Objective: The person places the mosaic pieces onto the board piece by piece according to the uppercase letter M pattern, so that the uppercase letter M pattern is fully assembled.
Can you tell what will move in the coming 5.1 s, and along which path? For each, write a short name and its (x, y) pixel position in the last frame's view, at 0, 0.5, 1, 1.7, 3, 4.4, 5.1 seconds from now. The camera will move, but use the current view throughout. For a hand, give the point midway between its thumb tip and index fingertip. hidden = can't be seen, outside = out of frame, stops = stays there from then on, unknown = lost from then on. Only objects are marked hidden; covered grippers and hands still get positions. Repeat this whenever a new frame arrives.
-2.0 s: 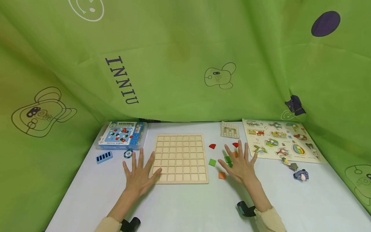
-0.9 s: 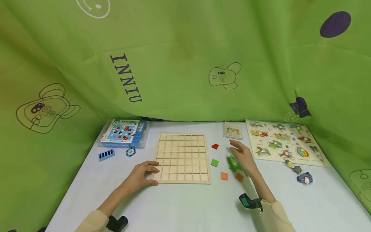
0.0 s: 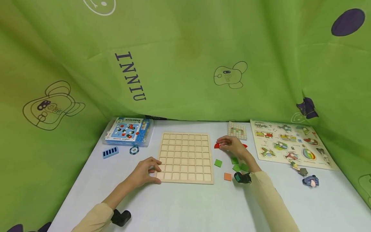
red quarter-circle mosaic piece: (217, 146) (212, 144) (194, 145) (173, 147) stops
green square mosaic piece: hidden (253, 174) (253, 174) (253, 174) (253, 174) (254, 172) (226, 157)
right hand: (219, 145) (214, 144) (196, 145) (173, 147) (242, 161) (259, 173) (231, 158)

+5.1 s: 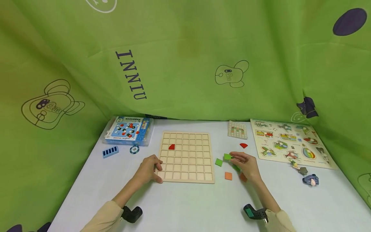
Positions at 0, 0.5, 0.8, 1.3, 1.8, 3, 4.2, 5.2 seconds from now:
green square mosaic piece: (227, 157) (199, 151) (190, 148) (183, 147) (178, 147) stops
orange square mosaic piece: (243, 178) (243, 178) (243, 178) (243, 178) (243, 178) (243, 178) (246, 171) (201, 149)
right hand: (231, 158) (203, 151) (192, 148) (184, 146) (182, 145) (250, 179) (251, 173) (204, 150)

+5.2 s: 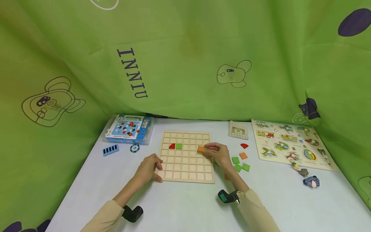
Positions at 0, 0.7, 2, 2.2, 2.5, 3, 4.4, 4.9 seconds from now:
orange square mosaic piece: (201, 149) (189, 147) stops
green square mosaic piece: (246, 167) (246, 167) (246, 167) (247, 168) (246, 168) (247, 166) (219, 152) (202, 149)
right hand: (204, 150) (191, 147) (249, 170) (252, 172) (251, 170) (252, 168) (223, 153) (205, 150)

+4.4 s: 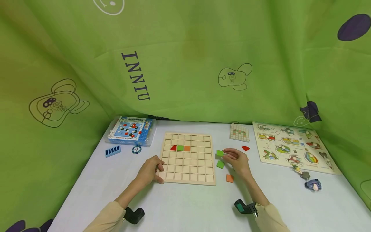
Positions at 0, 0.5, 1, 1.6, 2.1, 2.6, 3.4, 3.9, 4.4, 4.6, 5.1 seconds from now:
green square mosaic piece: (220, 153) (204, 151) (196, 149) stops
red quarter-circle mosaic piece: (245, 148) (245, 148) (245, 148) (244, 149) (243, 149) (230, 146) (226, 145) (213, 148) (202, 149) stops
right hand: (224, 155) (206, 151) (198, 149) (228, 147) (246, 149) (232, 147) (229, 145) (215, 149) (204, 150) (203, 150) (215, 149)

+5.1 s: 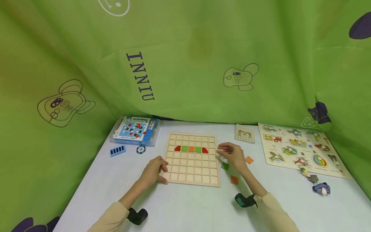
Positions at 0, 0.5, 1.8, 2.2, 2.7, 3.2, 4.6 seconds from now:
green square mosaic piece: (244, 172) (244, 172) (230, 161) (211, 156) (190, 155) (183, 154) (177, 154)
right hand: (219, 150) (253, 165) (233, 163) (213, 156) (192, 155) (184, 153) (245, 166)

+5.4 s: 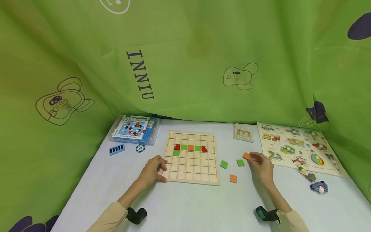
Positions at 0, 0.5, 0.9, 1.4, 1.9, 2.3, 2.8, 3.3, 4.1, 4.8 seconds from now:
orange square mosaic piece: (246, 156) (237, 155) (226, 157) (202, 160) (183, 160) (177, 159) stops
green square mosaic piece: (241, 163) (241, 163) (241, 163) (241, 163) (241, 163) (241, 163) (241, 163) (241, 164) (225, 158) (199, 154)
right hand: (250, 157) (241, 157) (229, 158) (204, 162) (185, 160) (178, 159) (197, 161) (241, 164) (227, 159) (200, 155)

